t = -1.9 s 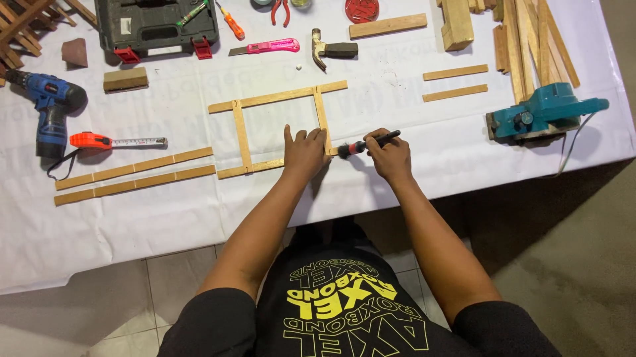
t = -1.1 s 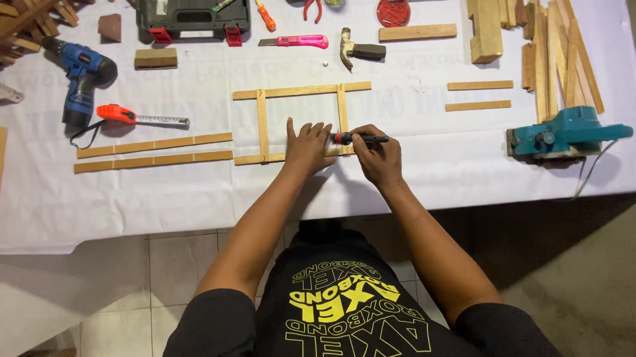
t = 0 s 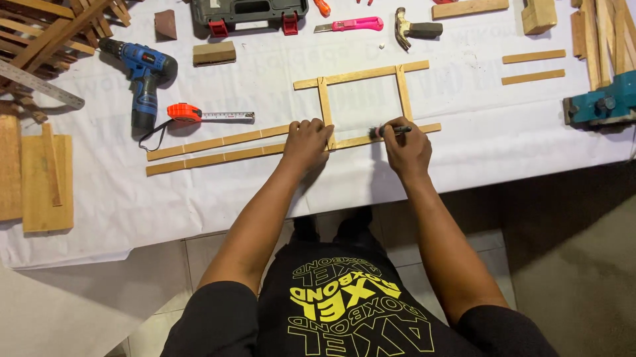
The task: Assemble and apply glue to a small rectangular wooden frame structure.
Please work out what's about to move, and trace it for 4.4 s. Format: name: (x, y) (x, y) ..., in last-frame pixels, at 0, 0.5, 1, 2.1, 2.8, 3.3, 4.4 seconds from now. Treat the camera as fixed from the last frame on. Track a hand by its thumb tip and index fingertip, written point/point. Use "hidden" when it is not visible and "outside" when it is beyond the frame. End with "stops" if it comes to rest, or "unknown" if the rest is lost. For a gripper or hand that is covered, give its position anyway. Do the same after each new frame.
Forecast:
rectangular wooden frame: (366, 107) (369, 113) (365, 113) (355, 125) (355, 125) (355, 125) (360, 132)
black and red brush: (390, 131) (323, 171) (355, 159) (410, 120) (495, 135) (495, 141) (508, 137)
left hand: (323, 153)/(331, 129) (313, 155)/(329, 141) (312, 145)/(327, 139) (404, 148)/(393, 130) (469, 143)/(470, 131) (477, 152)/(468, 132) (322, 131)/(308, 123)
right hand: (385, 126)/(385, 129) (316, 173)/(315, 166) (352, 156)/(351, 155) (411, 95)/(407, 107) (493, 139)/(493, 129) (491, 147)/(492, 133) (389, 128)/(396, 115)

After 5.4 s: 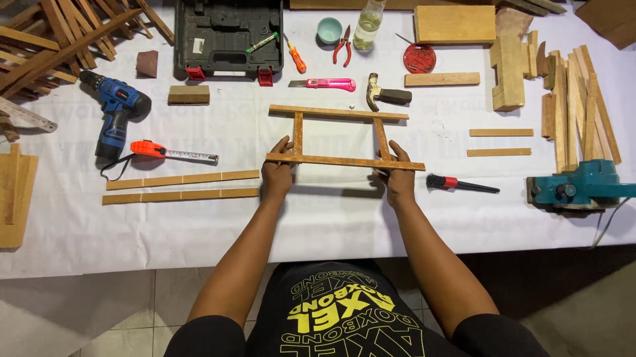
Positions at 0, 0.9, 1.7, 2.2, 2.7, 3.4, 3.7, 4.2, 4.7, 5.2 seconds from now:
rectangular wooden frame: (341, 138) (343, 149) (334, 153) stops
clear glass bottle: (369, 24) (369, 24) (369, 24) (369, 24) (369, 24) (373, 24) (378, 24) (377, 49) (373, 70) (371, 75)
yellow bottle cap: outside outside outside outside outside outside outside (379, 16) (381, 35) (387, 25)
left hand: (288, 150)/(288, 137) (304, 187)/(298, 181) (332, 145)/(323, 138) (364, 77)/(358, 70) (367, 12)/outside (378, 11)/outside (384, 11)/outside (397, 23)/(385, 7) (386, 48)/(388, 21) (403, 32)/(390, 14)
right hand: (386, 155)/(391, 141) (412, 175)/(418, 169) (389, 141)/(394, 131) (385, 80)/(391, 68) (367, 31)/(382, 7) (367, 30)/(375, 7) (368, 32)/(380, 8) (367, 50)/(383, 28) (365, 68)/(379, 44) (367, 64)/(375, 47)

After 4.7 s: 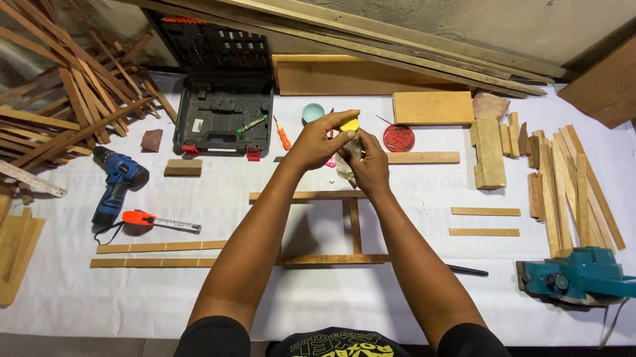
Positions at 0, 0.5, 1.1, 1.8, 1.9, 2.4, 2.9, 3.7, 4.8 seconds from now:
clear glass bottle: (349, 151) (346, 156) (346, 151) (347, 111) (345, 106) (338, 102) stops
yellow bottle cap: (349, 125) (350, 118) (346, 110) (308, 85) (306, 85) (300, 91) (303, 95) (302, 98) (315, 90)
left hand: (354, 136)/(357, 111) (366, 124)/(356, 107) (356, 119)/(353, 96) (313, 85)/(311, 78) (310, 87)/(308, 80) (307, 91)/(303, 84) (308, 97)/(301, 92) (306, 98)/(301, 96) (321, 94)/(315, 90)
right hand: (339, 150)/(353, 127) (341, 147)/(349, 131) (342, 139)/(350, 116) (339, 119)/(347, 94) (338, 116)/(345, 91) (334, 113)/(336, 87) (335, 116)/(335, 92) (336, 118)/(332, 94) (336, 114)/(340, 87)

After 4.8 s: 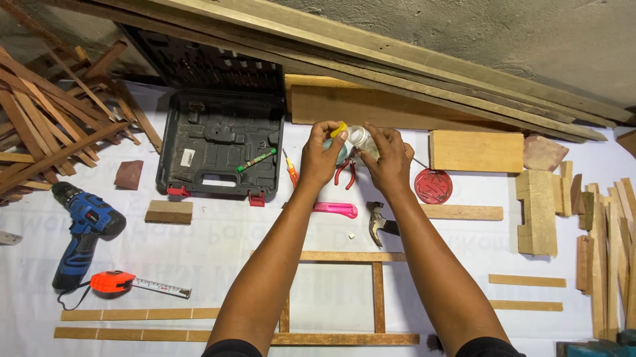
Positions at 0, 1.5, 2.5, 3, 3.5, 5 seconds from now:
clear glass bottle: (367, 143) (383, 155) (387, 158) (385, 155) (388, 154) (380, 146)
yellow bottle cap: (338, 129) (396, 139) (401, 143) (400, 140) (401, 136) (395, 126)
small teal cup: (337, 152) (337, 152) (337, 152) (337, 152) (337, 152) (328, 143)
left hand: (345, 134)/(337, 126) (403, 153)/(397, 132) (406, 154)/(408, 136) (403, 153)/(408, 127) (400, 147)/(405, 125) (327, 159)/(319, 126)
right hand: (360, 156)/(367, 126) (380, 157)/(389, 133) (384, 155)/(389, 138) (383, 156)/(389, 135) (386, 150)/(392, 130) (337, 149)/(340, 134)

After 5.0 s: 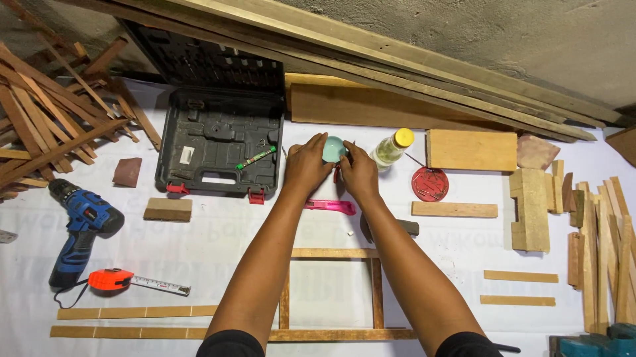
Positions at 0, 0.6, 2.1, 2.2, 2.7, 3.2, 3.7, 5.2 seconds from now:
black and red brush: outside outside outside outside outside (552, 338) (503, 326) (422, 326)
small teal cup: (333, 150) (339, 171) (437, 284) (437, 283) (429, 277) (436, 284) (443, 292) (452, 317)
left hand: (333, 166)/(324, 133) (340, 189)/(334, 154) (449, 311)/(447, 285) (461, 323)/(460, 301) (449, 330)/(451, 318) (485, 312)/(488, 291) (431, 303)/(436, 269) (372, 340)/(371, 316)
right hand: (342, 157)/(345, 141) (355, 178)/(355, 162) (460, 305)/(457, 289) (463, 308)/(459, 292) (468, 337)/(467, 324) (498, 302)/(510, 285) (465, 299)/(466, 290) (400, 289)/(401, 280)

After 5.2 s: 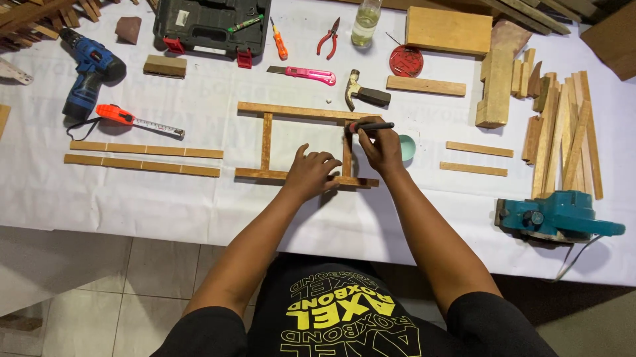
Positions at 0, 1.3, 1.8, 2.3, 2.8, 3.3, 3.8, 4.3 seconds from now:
black and red brush: (369, 126) (364, 168) (363, 104) (357, 167) (363, 115) (354, 163) (429, 141) (420, 143)
left hand: (337, 185)/(338, 166) (335, 179)/(333, 175) (334, 181)/(332, 175) (335, 182)/(332, 177) (333, 181)/(331, 177) (330, 180)/(330, 175) (360, 162)/(356, 143) (394, 164)/(391, 136)
right hand: (361, 128)/(363, 121) (354, 171)/(355, 163) (357, 113)/(359, 108) (351, 165)/(350, 156) (357, 128)/(359, 124) (347, 165)/(345, 153) (414, 145)/(415, 137) (408, 146)/(408, 141)

